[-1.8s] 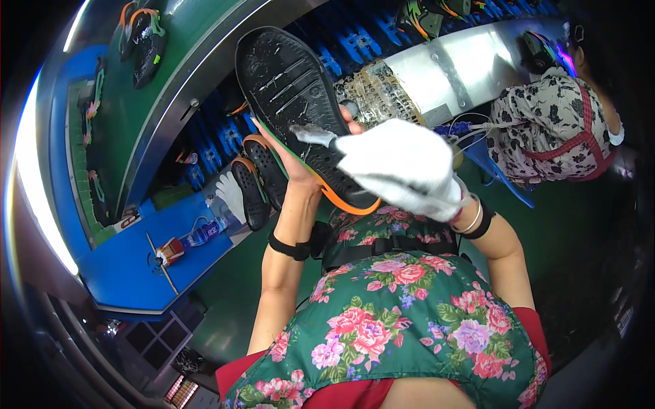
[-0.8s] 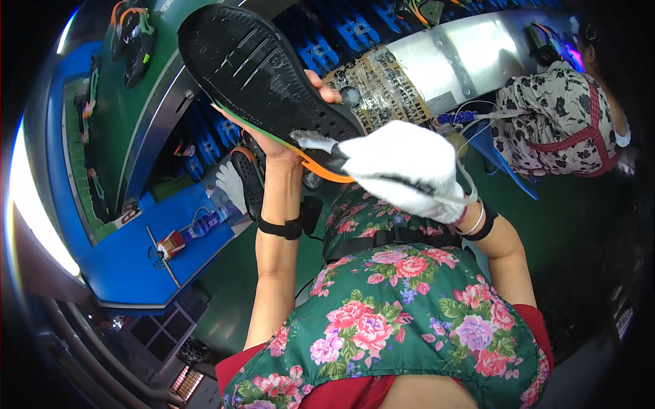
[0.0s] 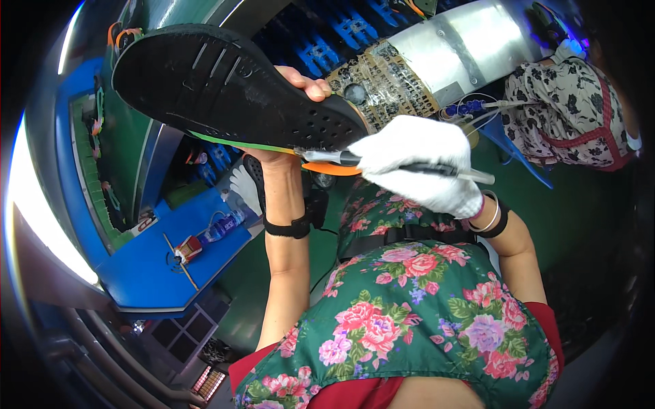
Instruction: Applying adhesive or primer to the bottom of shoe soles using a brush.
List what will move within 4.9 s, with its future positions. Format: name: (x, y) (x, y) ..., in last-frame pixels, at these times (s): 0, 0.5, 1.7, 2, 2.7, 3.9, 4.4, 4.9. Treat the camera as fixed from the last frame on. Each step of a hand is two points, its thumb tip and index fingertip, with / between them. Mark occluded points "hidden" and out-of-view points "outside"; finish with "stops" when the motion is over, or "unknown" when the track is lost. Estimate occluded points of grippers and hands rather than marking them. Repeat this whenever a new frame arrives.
black sole with orange and green trim: (237, 97) (230, 87) (258, 95) (284, 94) (325, 110) (357, 107) (344, 120) (339, 114)
glue brush with feed tube: (350, 158) (345, 151) (371, 153) (375, 177) (370, 181) (376, 167) (369, 141) (384, 124)
left hand: (208, 125)/(286, 79) (208, 109)/(275, 72) (221, 117)/(303, 79) (255, 114)/(332, 92) (252, 87)/(358, 72) (299, 72)/(371, 82) (328, 132)/(352, 119) (304, 128)/(364, 95)
right hand: (373, 173)/(371, 163) (375, 178)/(365, 161) (393, 178)/(391, 170) (394, 194)/(392, 183) (392, 206)/(385, 201) (400, 173)/(393, 161) (391, 167)/(380, 151) (401, 157)/(398, 143)

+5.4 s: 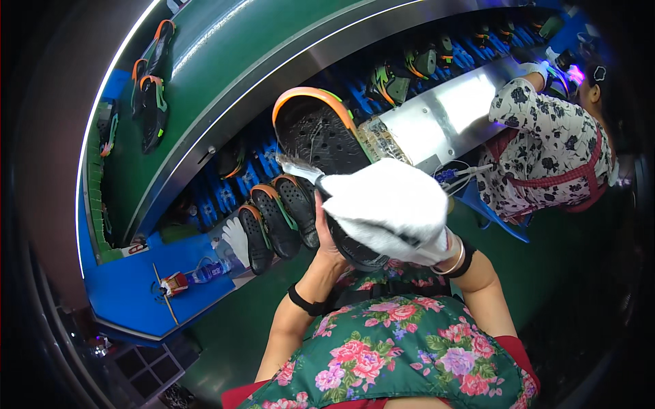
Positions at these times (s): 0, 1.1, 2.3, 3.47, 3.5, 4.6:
black sole with orange and green trim: (327, 164) (285, 153) (288, 152) (346, 139) (347, 140) (340, 163)
glue brush with feed tube: (319, 180) (334, 177) (338, 242) (336, 218) (337, 218) (361, 137)
left hand: (305, 195)/(353, 175) (263, 172)/(317, 128) (257, 169)/(316, 129) (276, 157)/(317, 146) (282, 156)/(318, 147) (299, 165)/(348, 154)
right hand: (357, 226)/(333, 207) (358, 210)/(349, 196) (360, 253)/(357, 246) (365, 252)/(346, 248) (366, 246)/(345, 241) (369, 176)/(365, 164)

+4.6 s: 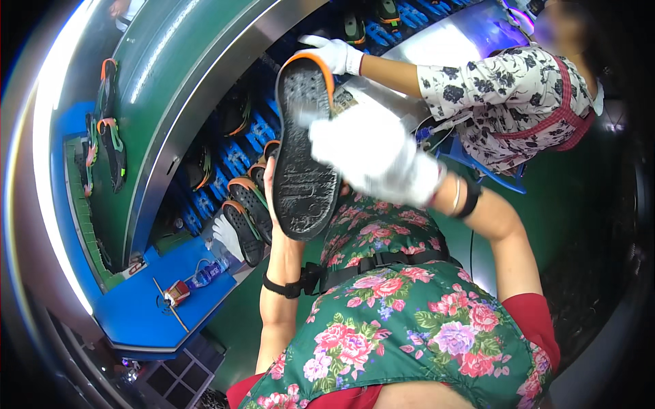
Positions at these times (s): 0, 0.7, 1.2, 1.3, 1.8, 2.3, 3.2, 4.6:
black sole with orange and green trim: (305, 148) (202, 188) (115, 146) (111, 126) (143, 99) (143, 99) (143, 99) (134, 102)
glue brush with feed tube: (315, 123) (379, 164) (375, 177) (376, 183) (411, 185) (426, 173) (420, 139) (420, 153)
black and green shoe upper on a last: (305, 85) (305, 85) (305, 85) (305, 85) (297, 83) (288, 104) (221, 132) (221, 132)
left hand: (263, 160)/(312, 138) (192, 218)/(216, 182) (110, 199)/(126, 131) (107, 147)/(130, 100) (313, 104)/(278, 93) (292, 104)/(279, 92) (200, 112)/(197, 105) (123, 70)/(127, 66)
right hand: (331, 162)/(324, 151) (397, 159)/(381, 148) (395, 175)/(383, 171) (395, 183)/(382, 177) (426, 183)/(415, 173) (438, 177)/(437, 166) (433, 138)/(424, 130) (433, 155)/(432, 144)

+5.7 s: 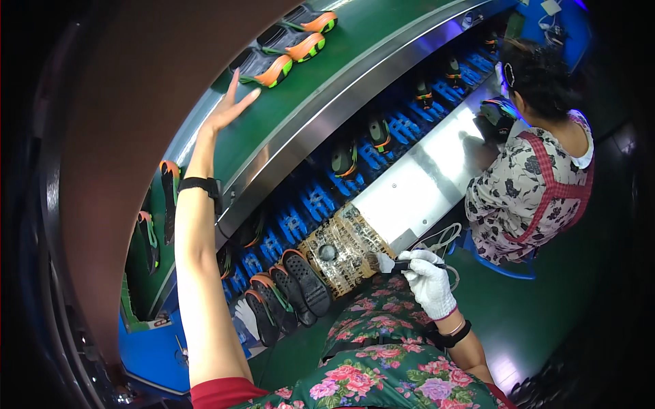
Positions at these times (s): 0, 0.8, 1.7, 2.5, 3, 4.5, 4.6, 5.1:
glue brush with feed tube: (401, 266) (428, 257) (381, 267) (380, 271) (388, 267) (299, 275) (292, 276) (273, 282)
black sole with orange and green trim: (260, 67) (341, 13) (216, 175) (216, 175) (239, 171) (301, 285) (305, 285) (304, 289)
left hand: (256, 89)/(235, 69) (349, 27)/(341, 23) (193, 212)/(153, 209) (213, 215)/(213, 196) (226, 160)/(212, 154) (274, 281)/(299, 260) (273, 282)/(295, 259) (273, 294)/(316, 268)
right hand: (415, 264)/(414, 255) (442, 259)/(442, 251) (392, 264)/(388, 255) (393, 267)/(389, 257) (402, 265)/(397, 254) (309, 280)/(304, 267) (304, 282)/(297, 271) (300, 306)/(289, 301)

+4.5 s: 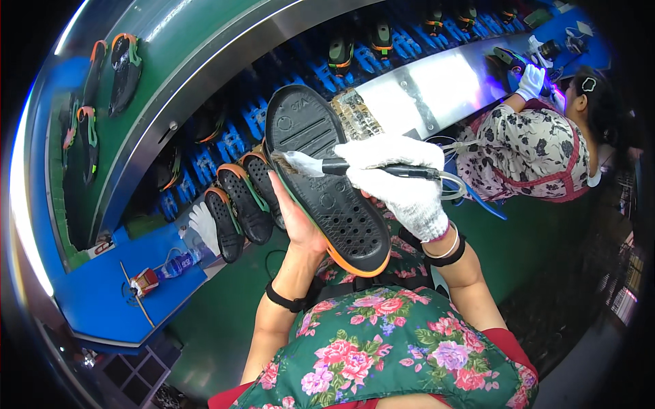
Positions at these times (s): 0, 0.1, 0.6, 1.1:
glue brush with feed tube: (338, 166) (333, 166) (297, 175) (298, 182)
black sole with orange and green trim: (325, 182) (326, 182) (324, 189) (303, 192)
left hand: (265, 175)/(319, 146) (262, 177)/(304, 145) (268, 194)/(328, 160) (260, 198)/(300, 159)
right hand: (354, 175)/(348, 155) (352, 177)/(347, 158) (338, 215)/(327, 207) (335, 228)/(317, 203)

